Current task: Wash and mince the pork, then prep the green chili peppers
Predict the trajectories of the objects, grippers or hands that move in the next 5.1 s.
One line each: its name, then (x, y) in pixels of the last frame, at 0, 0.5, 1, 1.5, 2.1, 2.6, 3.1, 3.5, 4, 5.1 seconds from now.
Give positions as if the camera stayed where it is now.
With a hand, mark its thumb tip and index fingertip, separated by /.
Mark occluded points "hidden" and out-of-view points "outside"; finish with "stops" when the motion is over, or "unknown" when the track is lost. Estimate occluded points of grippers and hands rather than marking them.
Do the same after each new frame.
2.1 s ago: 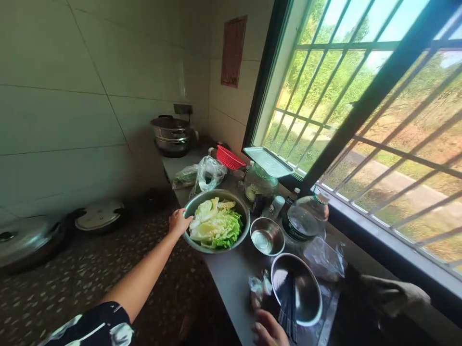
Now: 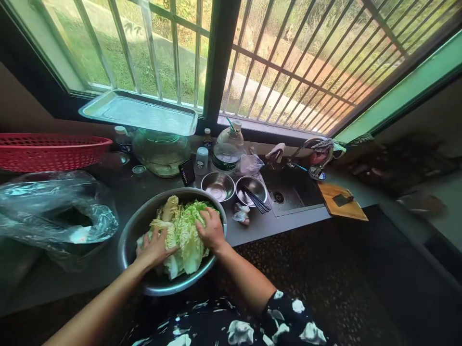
large steel basin of cabbage: (173, 240) (173, 242) (187, 239) (188, 230) stops
clear plastic bag of green chili peppers: (61, 216) (61, 216) (67, 234) (72, 250) (131, 208) (303, 213) (308, 211) (303, 209) (301, 211) (299, 213)
left hand: (175, 245)/(165, 229) (176, 245)/(176, 246) unknown
right hand: (200, 223)/(203, 212) (243, 212)/(245, 213) (210, 207)/(212, 199) (90, 212)/(90, 211) (157, 166)/(161, 167) (327, 202)/(326, 195) (320, 200)/(320, 196) (309, 210)/(303, 208) (308, 212)/(301, 209) (310, 213)/(303, 208)

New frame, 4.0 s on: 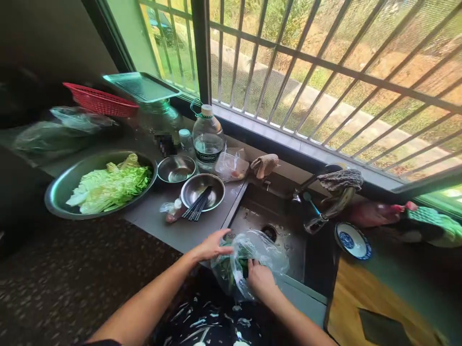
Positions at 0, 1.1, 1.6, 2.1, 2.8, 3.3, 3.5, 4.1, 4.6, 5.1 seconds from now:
clear plastic bag of green chili peppers: (247, 262) (240, 262) (237, 257) (238, 261) (238, 264) (240, 263) (238, 264) (249, 275) (244, 278) (246, 280)
bunch of black chopsticks: (198, 204) hidden (178, 153) (185, 161) stops
small steel bowl: (203, 192) (203, 192) (203, 192) (203, 192) (265, 222) (270, 236) (272, 242) stops
handful of green chili peppers: hidden hidden hidden hidden hidden hidden hidden (260, 271) (248, 259) (257, 244)
right hand: (253, 273)/(250, 261) (244, 274)/(249, 260) (244, 270)/(248, 259) (249, 269)/(249, 259) (250, 274)/(250, 276) (250, 282)/(250, 281) (251, 281)/(251, 282) (260, 290)/(262, 288) (285, 206)/(287, 204) (281, 208)/(284, 200)

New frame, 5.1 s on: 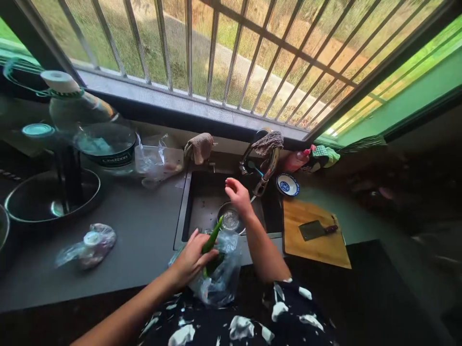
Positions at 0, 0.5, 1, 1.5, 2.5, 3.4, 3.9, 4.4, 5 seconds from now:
clear plastic bag of green chili peppers: (215, 270) (215, 270) (215, 270) (209, 262) (204, 261) (210, 257) (209, 260) stops
handful of green chili peppers: (212, 237) (211, 233) (221, 227) (214, 261) (201, 261) (198, 253) (196, 249) (206, 254) (211, 251)
left hand: (216, 255)/(218, 248) (213, 223)/(209, 210) (233, 239)/(231, 234) (212, 262)/(215, 258) (193, 264)/(198, 264) (212, 258)/(205, 257) (210, 252)/(206, 248) (212, 259)/(210, 248) (219, 258)/(216, 248)
right hand: (227, 190)/(227, 181) (225, 244)/(221, 242) (238, 236)/(236, 241) (218, 259)/(215, 257) (205, 272)/(204, 268) (205, 295)/(204, 284) (225, 238)/(221, 240) (223, 255)/(222, 250) (228, 250)/(230, 246)

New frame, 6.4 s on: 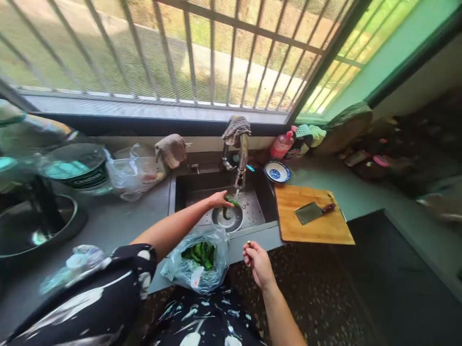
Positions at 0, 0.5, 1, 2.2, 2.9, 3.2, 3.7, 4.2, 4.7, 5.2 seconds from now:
clear plastic bag of green chili peppers: (199, 259) (199, 259) (199, 259) (199, 259) (194, 259) (190, 262) (190, 262) (195, 260) stops
handful of green chili peppers: (231, 204) hidden hidden (225, 218) stops
handful of green chili peppers: hidden hidden hidden (198, 255) (202, 250) (199, 252) (202, 255) (206, 259) (204, 250) (197, 253)
right hand: (244, 247)/(244, 247) (127, 168)/(126, 172) (119, 162)/(117, 163) (206, 248)/(208, 249) (218, 244)/(213, 239) (203, 256)/(202, 254) (209, 254)/(209, 259) (217, 259)/(217, 259) (211, 255)/(209, 254) (208, 254)/(207, 256)

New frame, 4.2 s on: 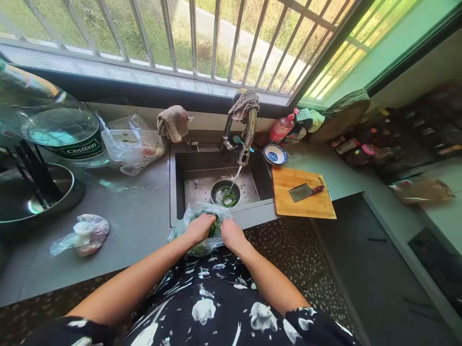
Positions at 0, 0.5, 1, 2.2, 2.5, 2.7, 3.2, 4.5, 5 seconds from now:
handful of green chili peppers: (212, 228) (212, 220) (206, 221) (207, 218) (207, 217) (205, 213) (205, 210) (205, 223) (205, 220)
left hand: (208, 226)/(214, 225) (211, 225)/(215, 220) (209, 226)/(209, 222) (213, 218)/(219, 217) (207, 220)/(210, 215) (210, 214)/(209, 210) (212, 216)/(210, 210) (201, 229)/(206, 223) (203, 226)/(207, 221)
right hand: (222, 227)/(222, 228) (218, 223)/(216, 223) (216, 222)/(215, 224) (206, 197)/(202, 197) (216, 218)/(211, 211) (211, 216)/(206, 211) (212, 214)/(210, 214) unknown

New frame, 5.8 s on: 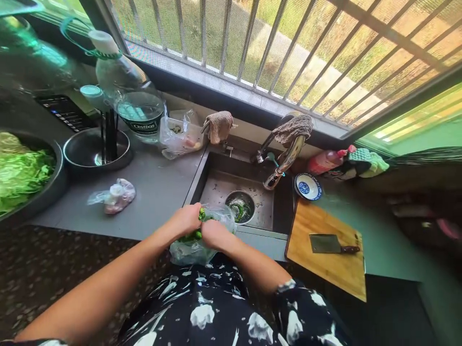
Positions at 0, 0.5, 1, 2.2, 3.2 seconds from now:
handful of green chili peppers: (200, 217) (200, 226) (187, 225) (192, 223) (164, 213)
left hand: (199, 221)/(202, 217) (200, 231)/(199, 224) (191, 233)/(194, 220) (193, 225)/(199, 215) (160, 206)/(168, 198)
right hand: (207, 234)/(205, 235) (202, 238)/(207, 238) (203, 232)/(203, 222) (210, 220)/(211, 220) (166, 174)/(166, 174)

